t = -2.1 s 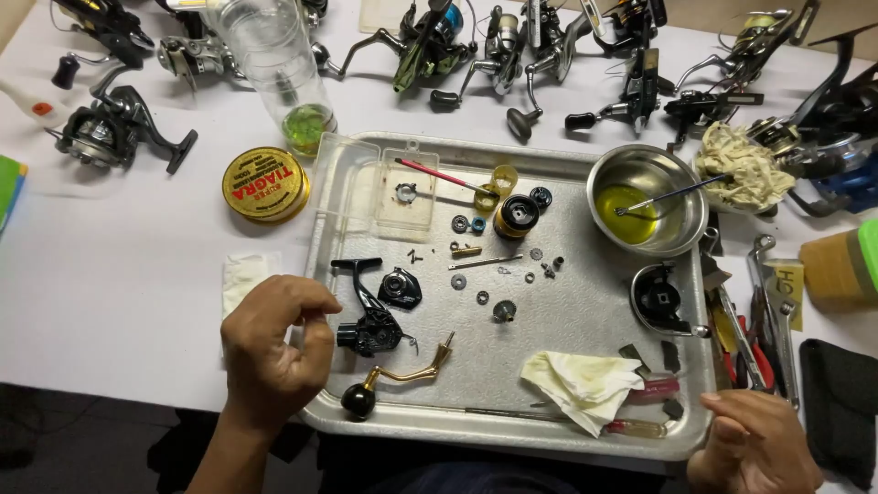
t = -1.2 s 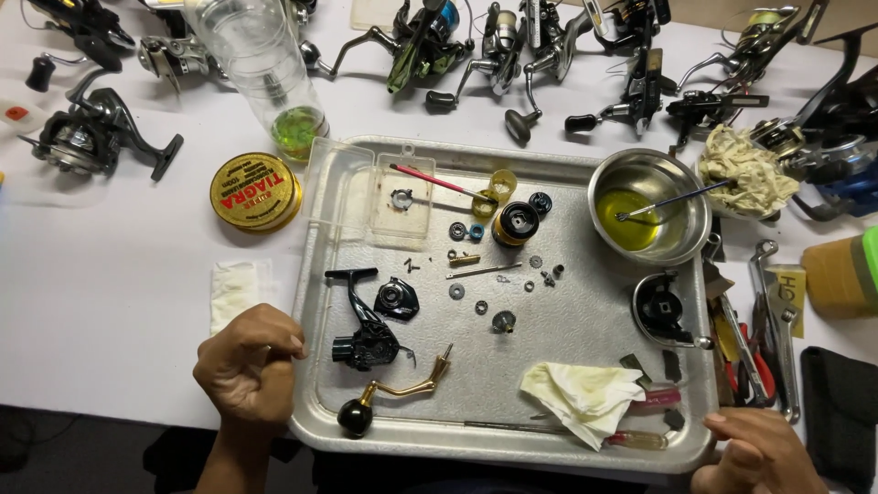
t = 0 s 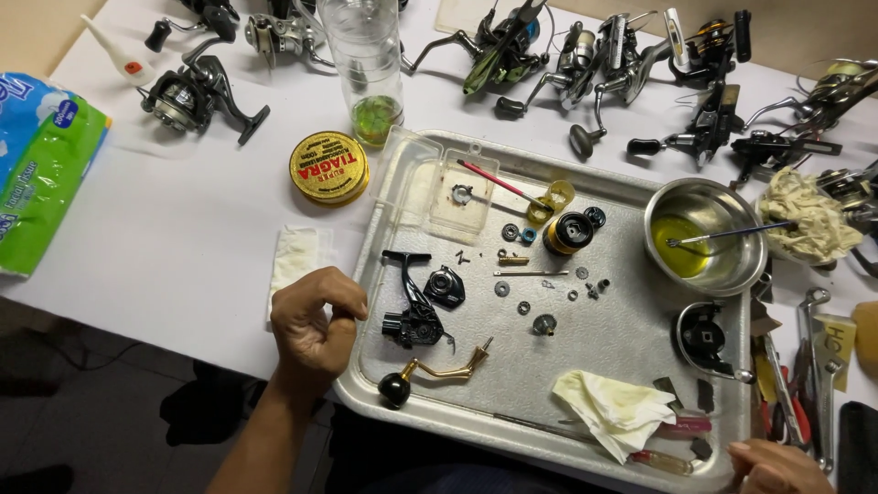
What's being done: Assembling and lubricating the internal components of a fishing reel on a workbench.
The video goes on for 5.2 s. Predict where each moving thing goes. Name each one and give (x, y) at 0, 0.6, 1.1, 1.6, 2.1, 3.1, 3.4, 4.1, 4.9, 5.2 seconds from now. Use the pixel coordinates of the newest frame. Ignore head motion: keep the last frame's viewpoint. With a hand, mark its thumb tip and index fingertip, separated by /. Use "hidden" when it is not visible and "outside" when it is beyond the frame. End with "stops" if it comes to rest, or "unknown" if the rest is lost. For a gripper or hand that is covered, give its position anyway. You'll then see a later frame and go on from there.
black reel body housing: (417, 317) (417, 317) (418, 318) (418, 323) (416, 326) (577, 249) (581, 299) (618, 304) (608, 307) (602, 295)
left hand: (340, 316)/(362, 321) (376, 316)/(383, 302) (404, 357)/(404, 307) (401, 356)/(400, 321) (400, 364)/(397, 326) (588, 281)/(589, 225) (593, 326)/(593, 278) (576, 314)/(601, 322) (583, 309)/(567, 308) (573, 297)/(568, 290)
right hand: (734, 466)/(725, 457) (740, 471)/(732, 469) (761, 451)/(735, 452) (747, 448)/outside (760, 457)/(732, 451) (609, 324)/(616, 287) (586, 318)/(600, 305) (623, 352)/(617, 352) (612, 342)/(651, 323) (610, 328)/(650, 314)

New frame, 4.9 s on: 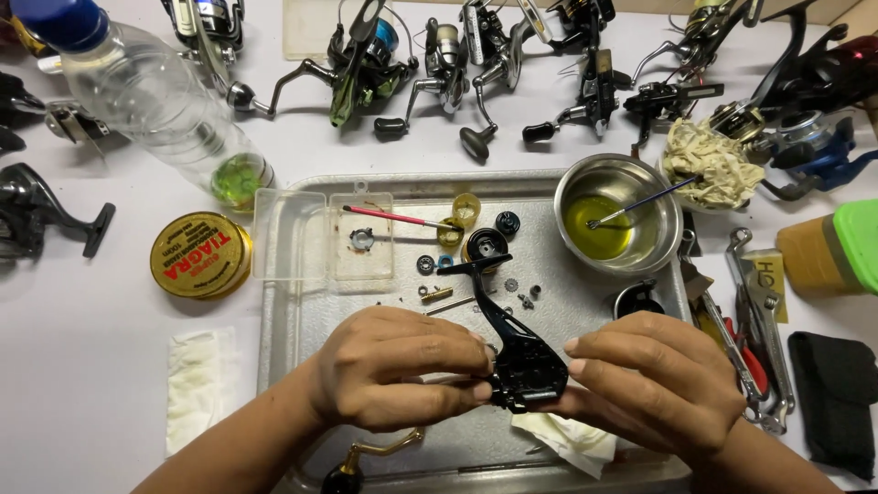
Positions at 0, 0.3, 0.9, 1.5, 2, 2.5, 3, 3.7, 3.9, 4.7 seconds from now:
black reel body housing: (524, 362) (516, 349) (502, 334) (484, 289) (469, 275) (440, 254) (411, 239) (496, 305) (498, 312) (481, 341)
round metal drive gear: (484, 358) (484, 358) (484, 358) (484, 358) (484, 358) (491, 354) (412, 335) (405, 324) stops
left hand: (491, 387)/(474, 388) (478, 373)/(471, 365) (472, 360)/(469, 356) (465, 332)/(453, 313) (466, 314)/(434, 278) (407, 278)/(407, 234) (395, 282)/(375, 257) (454, 337)/(468, 331) (455, 333)/(467, 313) (467, 305)/(491, 301)
right hand: (541, 396)/(574, 367) (535, 382)/(570, 357) (545, 372)/(571, 350) (725, 237)/(721, 234) (529, 334)/(539, 330) (491, 356)/(501, 359) (409, 339)/(416, 340) (532, 321)/(508, 278) (533, 322)/(510, 288) (514, 346)/(491, 321)

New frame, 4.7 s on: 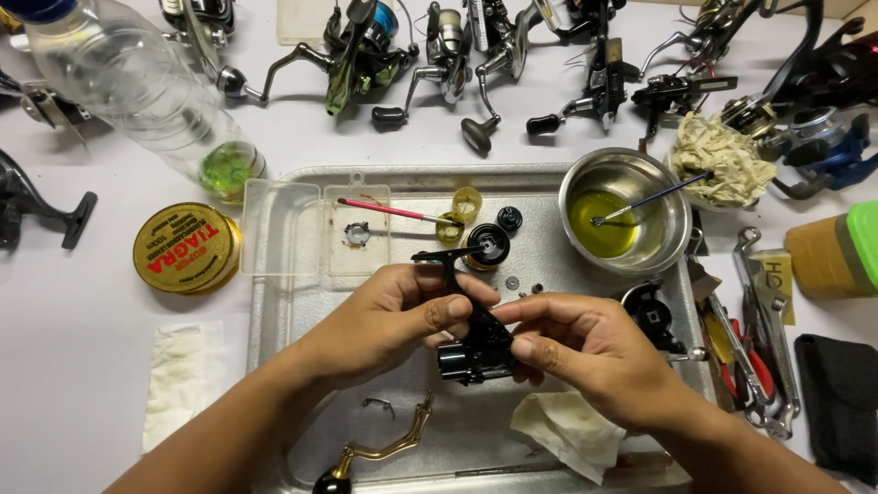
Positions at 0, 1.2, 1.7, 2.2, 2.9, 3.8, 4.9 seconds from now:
black reel body housing: (481, 343) (431, 270) (425, 268) (447, 297) (463, 314) (458, 330) (481, 350)
round steel bowl: (624, 210) (637, 203) (535, 357) (508, 364) stops
blue-handled small brush: (650, 198) (660, 191) (542, 319) (509, 338) (531, 343) (530, 381) (605, 404)
left hand: (468, 305)/(493, 301) (400, 227)/(426, 229) (392, 226)/(418, 224) (428, 254)/(453, 253) (449, 283)/(462, 273) (464, 296)/(444, 300) (489, 312)/(453, 319)
right hand: (516, 349)/(492, 322) (696, 203)/(734, 187) (587, 318)/(597, 297) (554, 331)/(555, 305) (578, 324)/(553, 321) (533, 393)/(526, 381) (611, 416)/(623, 392)

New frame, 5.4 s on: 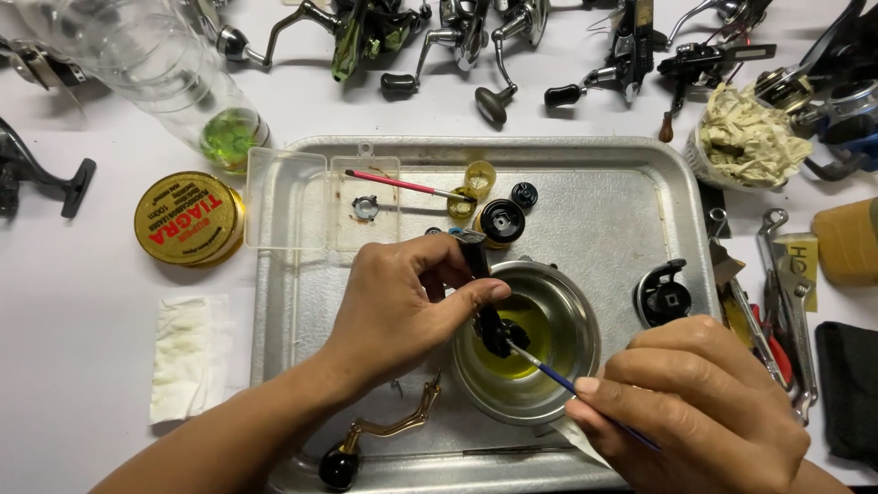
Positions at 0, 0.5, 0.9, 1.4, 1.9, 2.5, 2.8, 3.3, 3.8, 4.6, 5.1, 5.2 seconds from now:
black reel body housing: (495, 325) (496, 320) (496, 320) (493, 317) (495, 318) (494, 317) (494, 317) (489, 311) (490, 314) (488, 307) (492, 299) (492, 299)
round steel bowl: (525, 342) (525, 342) (523, 341) (514, 336) (505, 321) stops
blue-handled small brush: (579, 391) (624, 370) (574, 312) (560, 309) (614, 361) (557, 354) (555, 364) (578, 328) (607, 325) (577, 322) (562, 305) (572, 295)
left hand: (508, 290)/(467, 297) (508, 289)/(480, 287) (508, 291)/(471, 288) (504, 286)/(478, 280) (502, 282)/(476, 284) (505, 282)/(479, 281) (504, 282)/(475, 283) (502, 279)/(474, 275) (501, 279)/(478, 273) (504, 271)/(480, 264) (503, 263)/(477, 258) (504, 263)/(481, 256)
right hand: (564, 396)/(579, 386) (620, 369)/(633, 366) (572, 319)/(572, 298) (563, 307)/(567, 291) (602, 357)/(617, 363) (562, 374)/(560, 362) (559, 381)/(556, 368) (568, 328)/(572, 325) (617, 327)/(614, 324) (576, 321)/(580, 320) (541, 311)/(549, 301) (555, 297)/(565, 291)

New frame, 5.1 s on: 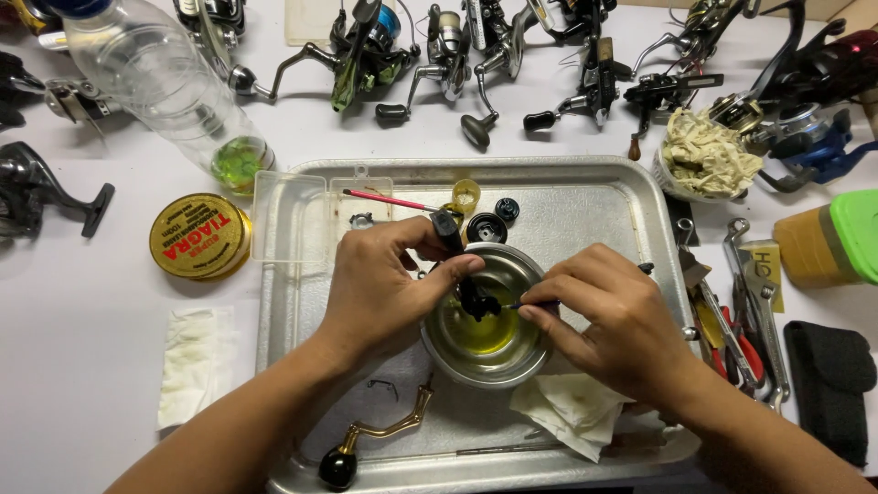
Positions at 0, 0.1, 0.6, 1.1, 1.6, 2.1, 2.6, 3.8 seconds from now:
blue-handled small brush: (540, 303) (548, 293) (534, 326) (536, 325) (526, 332) (526, 330) (524, 337) (567, 318)
right hand: (522, 309)/(529, 300) (532, 295)/(541, 289) (529, 334)/(539, 329) (542, 336)/(541, 330) (537, 342)/(534, 333) (536, 342)/(533, 332) (528, 349)/(525, 339) (571, 315)/(569, 315)

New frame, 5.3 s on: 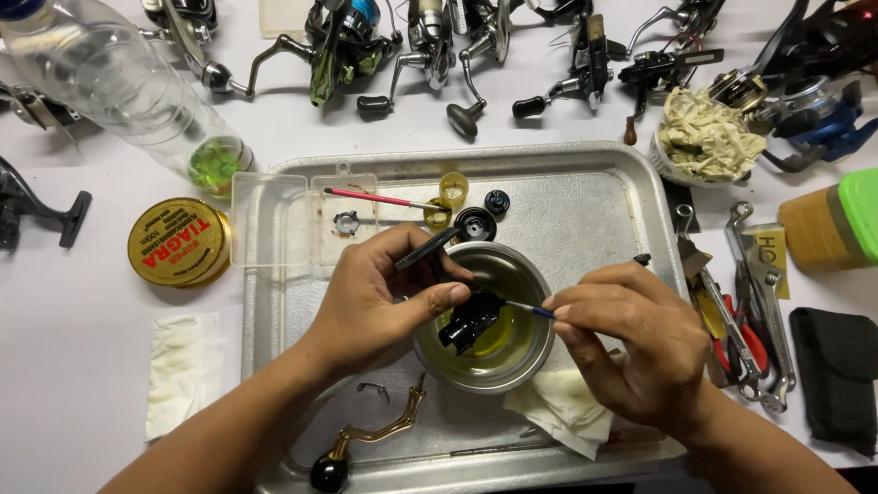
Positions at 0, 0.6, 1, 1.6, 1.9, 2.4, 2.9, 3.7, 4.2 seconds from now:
black reel body housing: (471, 313) (479, 296) (481, 298) (482, 298) (480, 301) (473, 297) (476, 306) (473, 306) (465, 303)
blue-handled small brush: (553, 316) (567, 322) (537, 337) (543, 327) (544, 318) (538, 317) (542, 320) (531, 312) (526, 313)
left hand: (468, 293)/(452, 277) (464, 293)/(440, 275) (469, 298)/(447, 282) (474, 299)/(443, 285) (474, 301)/(453, 283) (464, 284)/(438, 272) (468, 292)/(438, 279) (468, 291)/(443, 279) (464, 280)/(428, 277)
right hand: (558, 322)/(561, 313) (575, 327)/(578, 321) (547, 351)/(545, 338) (542, 336)/(547, 331) (541, 327)/(544, 322) (530, 320)/(540, 319) (540, 333)/(541, 324) (524, 319)/(530, 309) (520, 322)/(520, 311)

